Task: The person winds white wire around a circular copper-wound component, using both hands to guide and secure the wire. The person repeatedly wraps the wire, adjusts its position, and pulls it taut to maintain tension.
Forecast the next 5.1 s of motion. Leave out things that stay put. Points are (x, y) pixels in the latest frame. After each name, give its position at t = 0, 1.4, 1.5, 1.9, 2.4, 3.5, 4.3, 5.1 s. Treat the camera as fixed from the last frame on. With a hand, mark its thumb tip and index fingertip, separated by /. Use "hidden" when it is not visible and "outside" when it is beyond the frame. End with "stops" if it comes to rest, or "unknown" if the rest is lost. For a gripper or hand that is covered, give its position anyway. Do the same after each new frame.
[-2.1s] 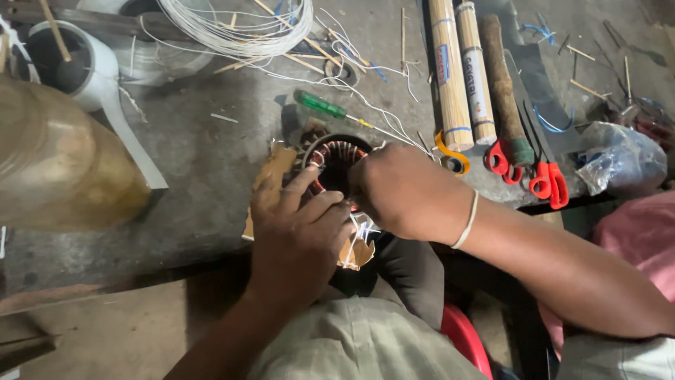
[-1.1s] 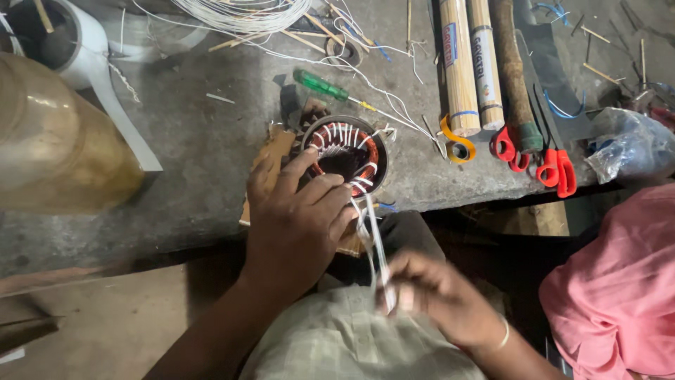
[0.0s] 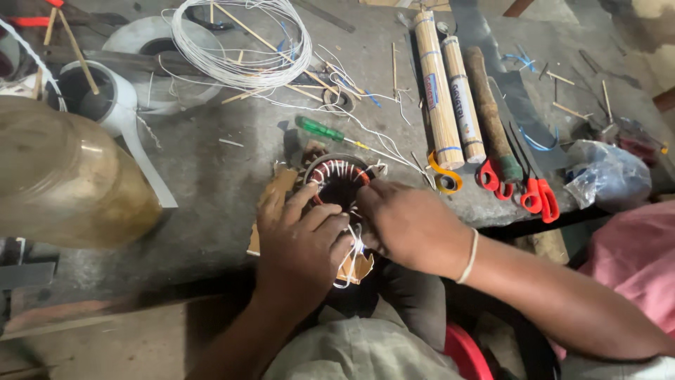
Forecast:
white binding wire: (352, 245) (344, 199) (342, 187) (336, 192) (336, 188) (346, 185) (355, 192) (333, 289)
left hand: (351, 237)/(345, 219) (353, 239)/(344, 211) (354, 239)/(346, 214) (352, 238)/(351, 224) (340, 214)/(320, 141) (349, 243)/(336, 203) (349, 241)/(337, 197) (350, 248)/(344, 206)
right hand: (371, 230)/(370, 204) (340, 196)/(347, 172) (335, 197)/(335, 164) (324, 181)/(348, 169) (329, 185)/(351, 170) (338, 177)/(378, 176) (357, 186)/(388, 192) (335, 307)/(327, 288)

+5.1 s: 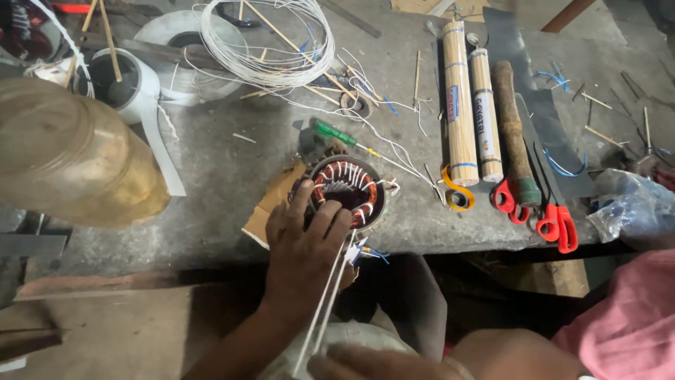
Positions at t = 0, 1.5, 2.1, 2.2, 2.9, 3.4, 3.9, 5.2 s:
white binding wire: (329, 293) (313, 279) (312, 279) (312, 279) (318, 269) (412, 145) (360, 212) (345, 191)
right hand: (329, 312)/(323, 292) (351, 215)/(358, 197) (360, 211)/(375, 203) (360, 219)/(373, 198) (388, 203)/(383, 165) (469, 81)/(473, 69) (366, 191)/(356, 187) (332, 192)/(335, 178)

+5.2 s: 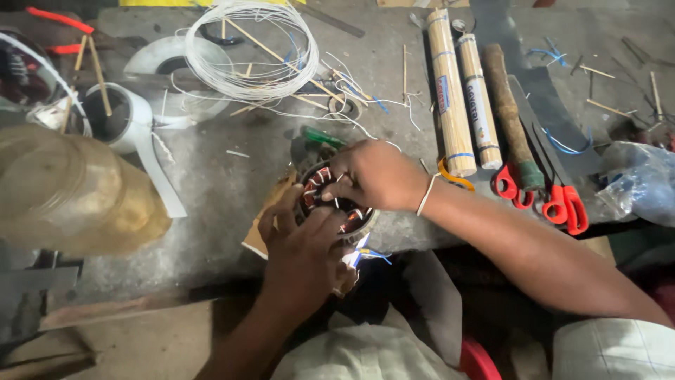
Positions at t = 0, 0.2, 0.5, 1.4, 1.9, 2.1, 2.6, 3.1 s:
white binding wire: (339, 195) (334, 196) (334, 178) (326, 178) (325, 184) (324, 182) (319, 186) (334, 197)
left hand: (344, 256)/(341, 220) (343, 251)/(341, 216) (344, 226)/(341, 215) (340, 223)/(345, 213) (340, 222)/(293, 147) (341, 230)/(284, 153) (353, 240)/(280, 161) (362, 264)/(338, 211)
right hand: (326, 198)/(327, 183) (327, 195)/(325, 181) (332, 186)/(324, 176) (320, 191)/(322, 180) (318, 197)/(315, 181) (318, 197)/(315, 183) (327, 194)/(329, 188) (326, 189)/(343, 177)

